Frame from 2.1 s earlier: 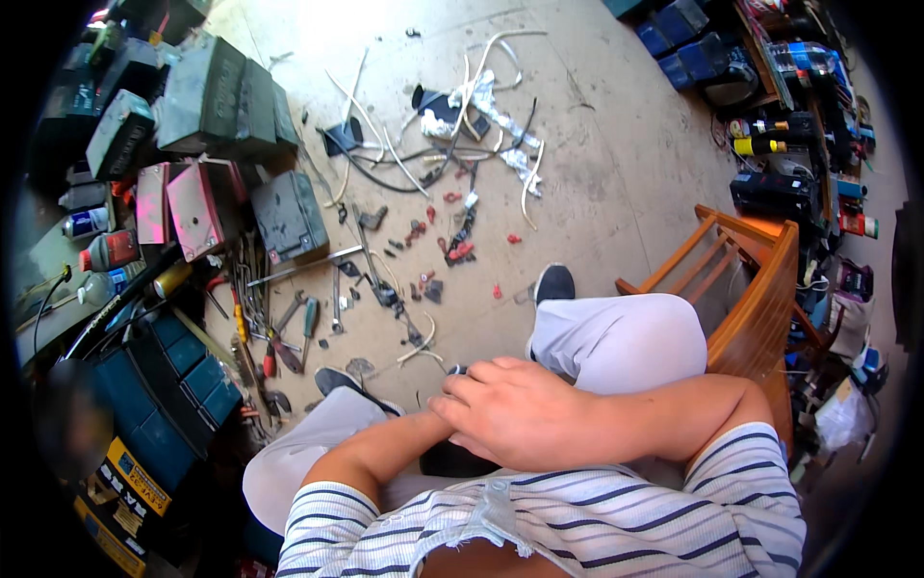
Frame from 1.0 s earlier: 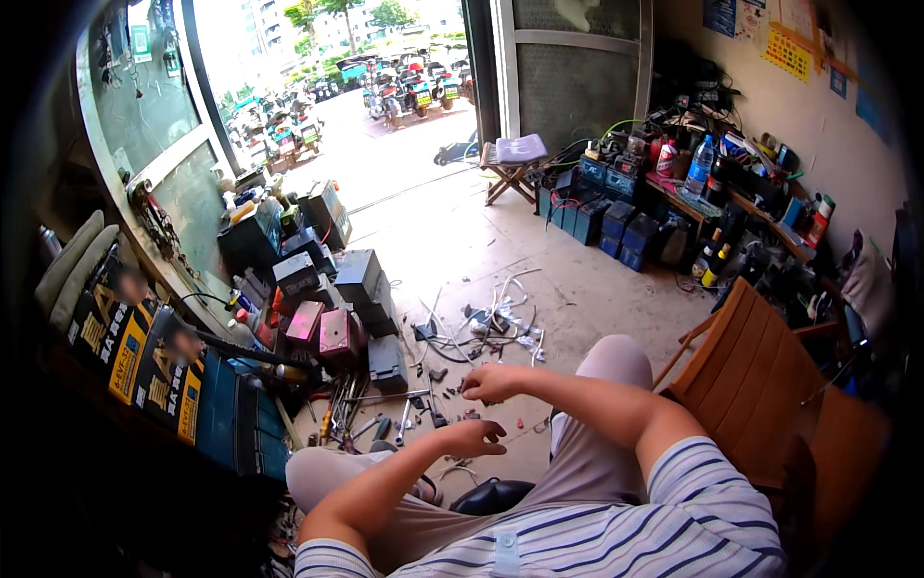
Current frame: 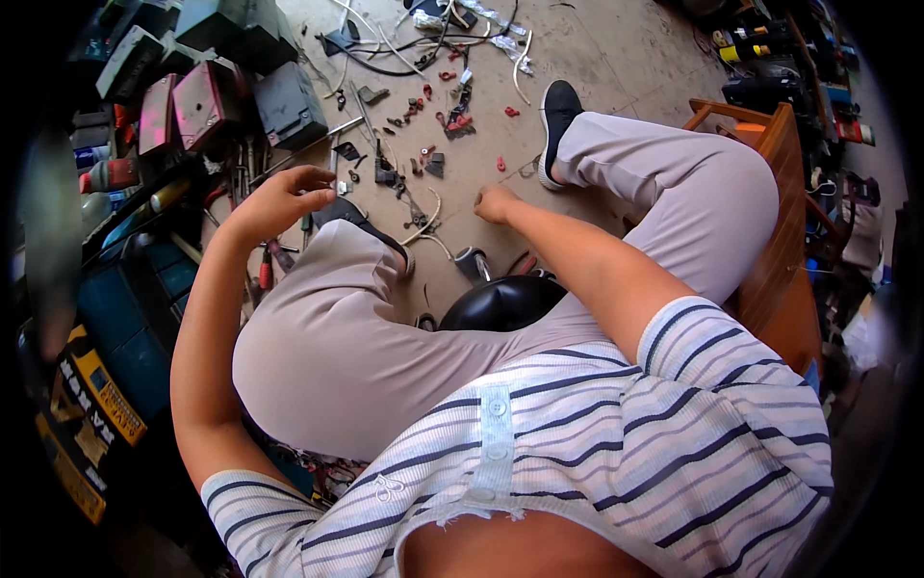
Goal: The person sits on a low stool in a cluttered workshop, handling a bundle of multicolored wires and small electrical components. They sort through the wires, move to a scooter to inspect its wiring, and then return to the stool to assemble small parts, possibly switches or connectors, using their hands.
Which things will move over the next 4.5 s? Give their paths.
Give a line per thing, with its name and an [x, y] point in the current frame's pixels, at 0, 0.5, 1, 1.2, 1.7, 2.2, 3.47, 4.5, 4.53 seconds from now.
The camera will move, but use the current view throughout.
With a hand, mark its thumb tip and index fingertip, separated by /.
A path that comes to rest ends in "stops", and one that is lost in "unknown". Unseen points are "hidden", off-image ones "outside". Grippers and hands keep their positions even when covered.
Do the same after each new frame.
small red terminal cap: [501, 163] [494, 167] [503, 116] [501, 124] [385, 189] hidden hidden hidden hidden
left hand: [331, 195]/[332, 180] [384, 169]/[395, 169] [397, 193]/[407, 193] [397, 194]/[406, 194] [383, 177]/[404, 188] [383, 184]/[393, 195] [385, 183]/[398, 188] [358, 170]/[383, 174] [358, 170]/[382, 174]
right hand: [476, 206]/[484, 204] [498, 178]/[507, 173] [513, 124]/[516, 119] [511, 134]/[512, 128] [419, 162]/[412, 150] [466, 65]/[464, 59] [416, 73]/[419, 70] [370, 154]/[370, 150] [372, 157]/[373, 154]

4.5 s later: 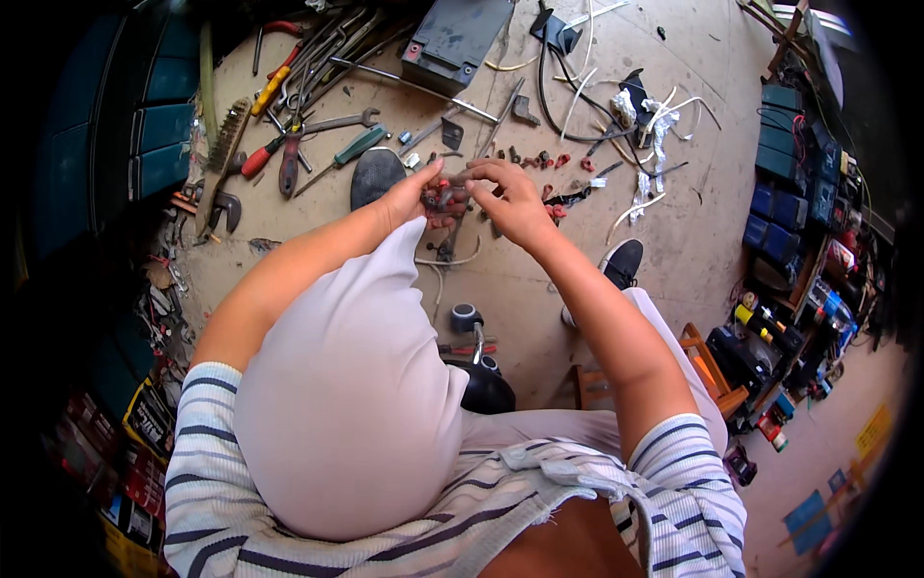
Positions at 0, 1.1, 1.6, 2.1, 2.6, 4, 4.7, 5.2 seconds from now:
handful of small red and gray terminal parts: [445, 202] [447, 240] [450, 244] [452, 239] [450, 211] [450, 219] [445, 226] [441, 218]
left hand: [443, 161]/[458, 186] [470, 211]/[465, 226] [471, 227]/[465, 238] [470, 213]/[466, 229] [457, 173]/[466, 203] [466, 186]/[464, 219] [466, 192]/[466, 215] [447, 167]/[463, 198]
right hand: [477, 179]/[478, 173] [431, 180]/[432, 167] [425, 169]/[430, 153] [416, 148]/[423, 131] [462, 186]/[470, 170] [389, 60]/[394, 53] [389, 80]/[389, 67] [473, 192]/[482, 183]

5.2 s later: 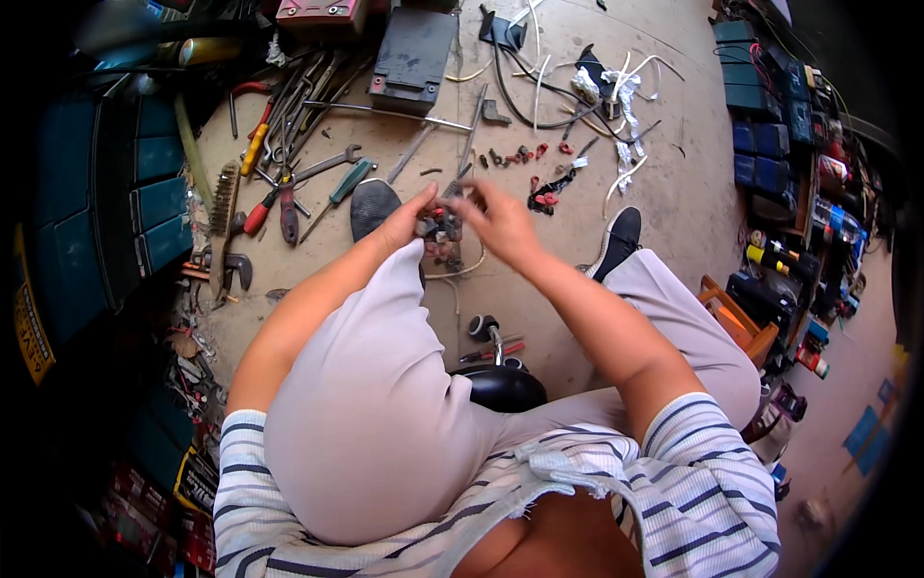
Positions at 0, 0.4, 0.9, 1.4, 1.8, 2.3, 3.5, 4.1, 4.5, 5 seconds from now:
handful of small red and gray terminal parts: [440, 231] [426, 215] [427, 208] [427, 217] [424, 212] [425, 205] [412, 203] stops
gray L-shaped plastic cover: [492, 111] [490, 114] [429, 201] [419, 216] [419, 210] [419, 204] hidden hidden hidden hidden
left hand: [434, 182]/[457, 208] [411, 177]/[437, 193] [402, 169]/[437, 182] [416, 179]/[433, 198] [414, 178]/[433, 189] [406, 172]/[433, 181] [393, 169]/[420, 174] stops
right hand: [464, 199]/[470, 189] [500, 125]/[509, 116] [462, 212]/[467, 202] [555, 160]/[562, 148] [538, 155]/[549, 143] [504, 176]/[508, 158] [483, 166]/[490, 158] [463, 196]/[453, 185] [474, 197]/[481, 190] [490, 201]/[493, 195]

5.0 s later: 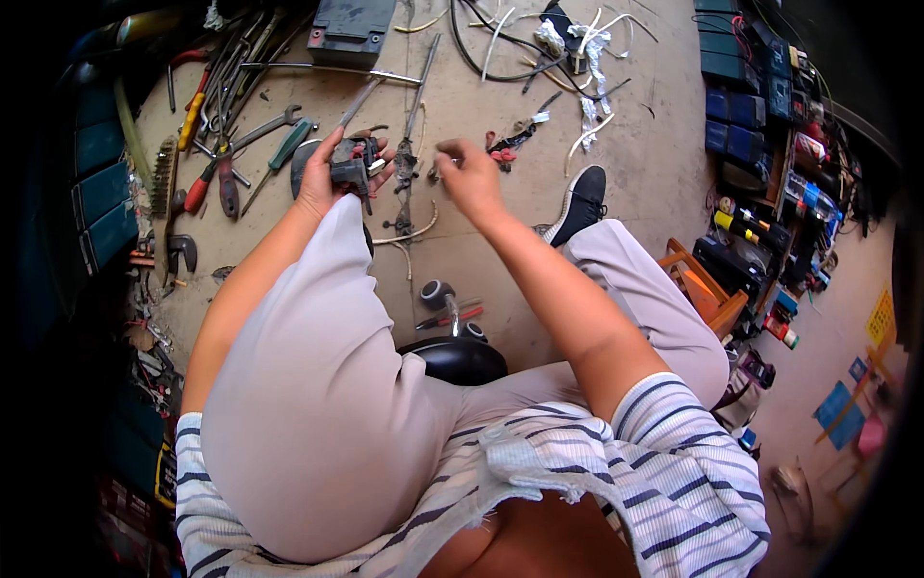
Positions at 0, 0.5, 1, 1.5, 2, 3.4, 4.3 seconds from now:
black tape strip with red terminal caps: [504, 149] [498, 152] [510, 200] [502, 199] [503, 197] [607, 179] [574, 168]
right hand: [441, 158]/[445, 152] [489, 163]/[501, 155] [510, 189]/[510, 191] [507, 203]/[507, 207] [495, 213]/[506, 215] [613, 168]/[608, 170] [560, 170]/[577, 190]

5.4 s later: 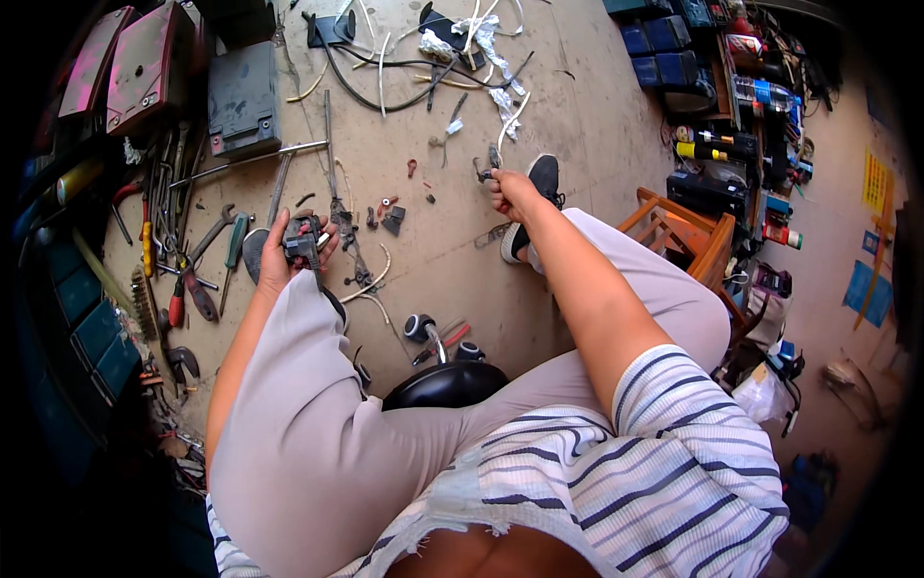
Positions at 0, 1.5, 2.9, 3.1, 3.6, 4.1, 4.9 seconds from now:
black tape strip with red terminal caps: [488, 168] [487, 190] stops
small white connector with thin wire: [453, 127] [453, 127] [453, 127] [453, 127] [453, 127] [453, 127] [437, 143]
right hand: [491, 170]/[492, 181] [516, 101]/[514, 103] [539, 85]/[532, 93] [543, 92]/[538, 102] [521, 109]/[525, 109] [479, 116]/[479, 133] [425, 146]/[441, 137]

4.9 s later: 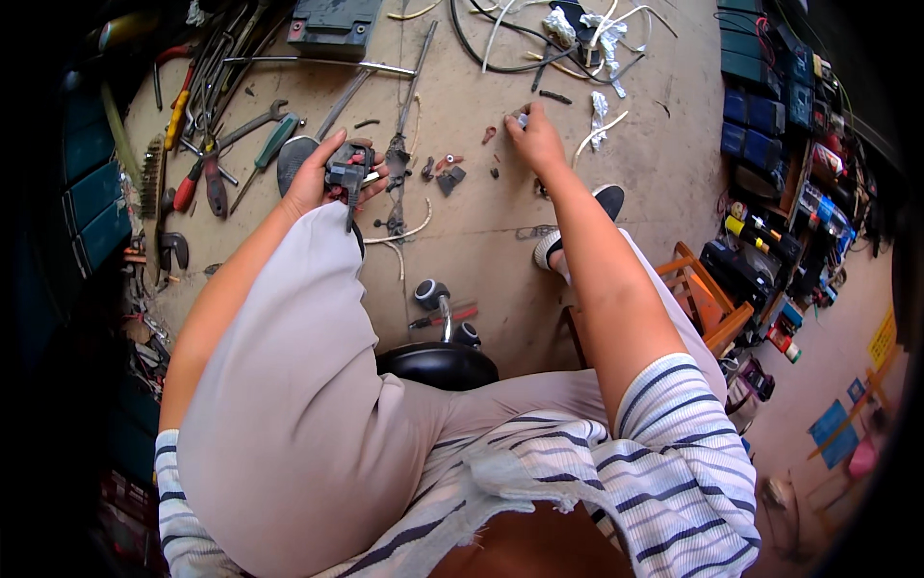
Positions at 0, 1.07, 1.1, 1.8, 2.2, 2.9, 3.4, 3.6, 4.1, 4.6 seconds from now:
small white connector with thin wire: [521, 120] [515, 162] [514, 166] [492, 155] hidden hidden [415, 164] [409, 173] hidden hidden
right hand: [507, 118]/[525, 115] [499, 164]/[509, 159] [499, 167]/[509, 162] [473, 164]/[459, 159] [438, 178]/[439, 169] [412, 163]/[425, 152] [388, 173]/[407, 157] [381, 175]/[393, 157] [466, 162]/[482, 154] [441, 181]/[466, 163]

